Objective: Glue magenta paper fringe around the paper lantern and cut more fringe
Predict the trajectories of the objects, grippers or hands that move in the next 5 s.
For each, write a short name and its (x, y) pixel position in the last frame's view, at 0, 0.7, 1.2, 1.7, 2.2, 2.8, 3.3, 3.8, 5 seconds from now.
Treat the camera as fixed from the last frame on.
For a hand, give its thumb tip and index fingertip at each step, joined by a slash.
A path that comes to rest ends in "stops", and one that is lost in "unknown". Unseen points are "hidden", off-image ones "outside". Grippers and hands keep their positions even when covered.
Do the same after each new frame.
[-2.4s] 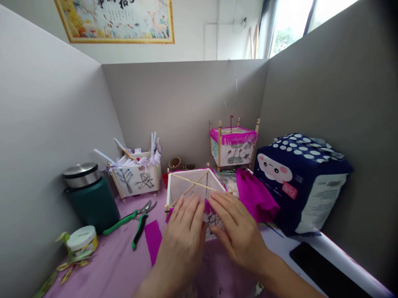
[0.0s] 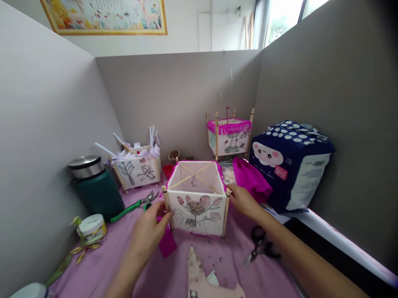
paper lantern with flower drawing: (197, 201) (205, 212) (204, 211) (203, 211) (206, 210) (207, 214) (206, 214) (206, 206) (201, 194)
pink hot glue gun: (206, 284) (206, 284) (206, 284) (206, 284) (206, 284) (206, 284) (204, 286) (205, 286) (210, 275)
left hand: (171, 211)/(171, 206) (175, 228)/(174, 226) (175, 228)/(175, 228) (176, 231)/(175, 231) (177, 234)/(176, 234) (178, 236)/(177, 236) (179, 238)/(176, 237) (178, 227)/(176, 226) (156, 219)/(156, 219)
right hand: (228, 193)/(222, 193) (230, 228)/(231, 231) (228, 224)/(230, 228) (227, 225)/(230, 228) (230, 227)/(230, 228) (231, 228)/(232, 230) outside (229, 220)/(227, 219) outside/(229, 291)

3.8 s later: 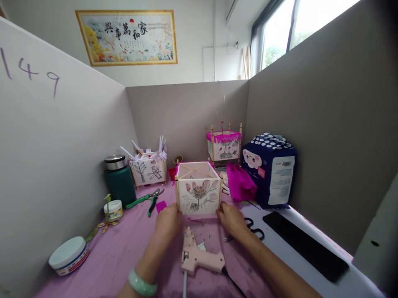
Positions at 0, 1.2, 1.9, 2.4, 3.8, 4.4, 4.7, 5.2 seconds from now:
paper lantern with flower drawing: (198, 190) (196, 183) stops
pink hot glue gun: (197, 257) (201, 245) (200, 247) (200, 249) (128, 245) (128, 245) (128, 245) (122, 239)
magenta paper strip: (161, 206) (161, 206) (162, 214) (160, 207) (175, 211) (214, 216) (213, 219) (211, 222)
magenta paper strip: hidden hidden hidden hidden (172, 208) (162, 210) (155, 223) (155, 223)
left hand: (178, 211)/(176, 212) (161, 206)/(161, 208) (162, 209)/(162, 211) (157, 203)/(159, 203) (184, 196)/(180, 194) (164, 200)/(165, 200) (161, 227)/(158, 223) (144, 244)/(152, 238)
right hand: (219, 208)/(218, 209) (213, 257)/(214, 254) (213, 258)/(215, 257) (213, 259)/(214, 257) (186, 203)/(184, 208) (213, 200)/(215, 210) (212, 202)/(214, 213) (209, 204)/(213, 215)

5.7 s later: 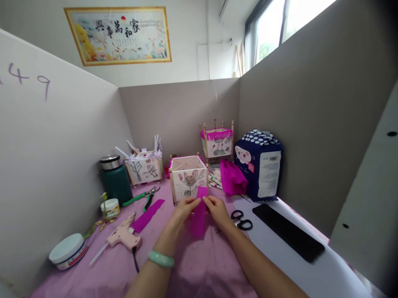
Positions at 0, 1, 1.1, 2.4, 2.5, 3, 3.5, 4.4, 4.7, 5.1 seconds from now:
pink hot glue gun: (123, 235) (117, 220) (121, 222) (121, 226) stops
magenta paper strip: (200, 213) (200, 211) (200, 213) (189, 201) (191, 200) (200, 201) stops
left hand: (203, 198)/(204, 201) (126, 228)/(122, 224) (131, 229)/(126, 226) unknown
right hand: (203, 197)/(205, 207) (202, 200)/(205, 209) (202, 200)/(205, 209) (194, 214)/(192, 214) (195, 211)/(194, 212) (201, 202)/(201, 204) (201, 202)/(202, 202) (200, 202)/(201, 203) (201, 200)/(202, 201) (204, 196)/(205, 199)

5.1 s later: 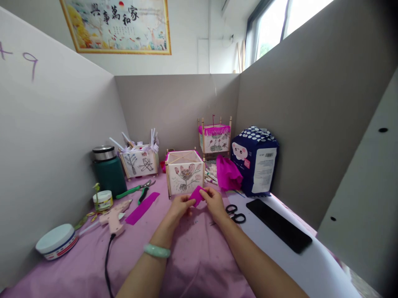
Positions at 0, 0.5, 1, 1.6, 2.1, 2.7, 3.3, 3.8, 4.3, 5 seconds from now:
left hand: (199, 199)/(196, 202) (193, 195)/(186, 195) (191, 195)/(187, 194) (192, 194)/(189, 196) (191, 191)/(190, 195) (191, 195)/(189, 195) (189, 196)/(189, 189) (192, 193)/(193, 192) (192, 194)/(189, 194) (190, 194)/(188, 194)

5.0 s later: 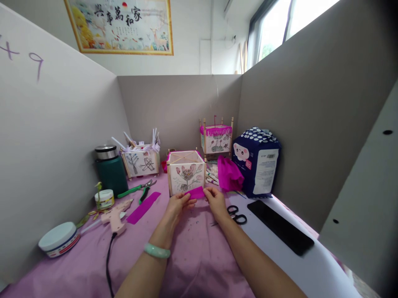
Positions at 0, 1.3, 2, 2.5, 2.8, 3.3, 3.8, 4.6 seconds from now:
left hand: (191, 195)/(189, 195) (198, 197)/(198, 199) (194, 195)/(191, 190) (196, 198)/(193, 200) (194, 193)/(191, 189) (197, 196)/(197, 198) stops
right hand: (203, 188)/(204, 192) (198, 193)/(198, 194) (203, 190)/(202, 195) (203, 189)/(203, 194) (201, 191)/(201, 196) (200, 191)/(199, 195) (198, 194)/(198, 198) (202, 189)/(202, 193)

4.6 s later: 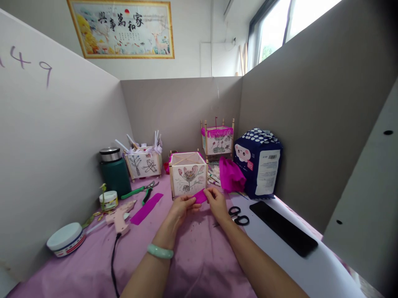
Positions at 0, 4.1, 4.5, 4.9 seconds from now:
left hand: (196, 199)/(196, 198) outside outside unknown

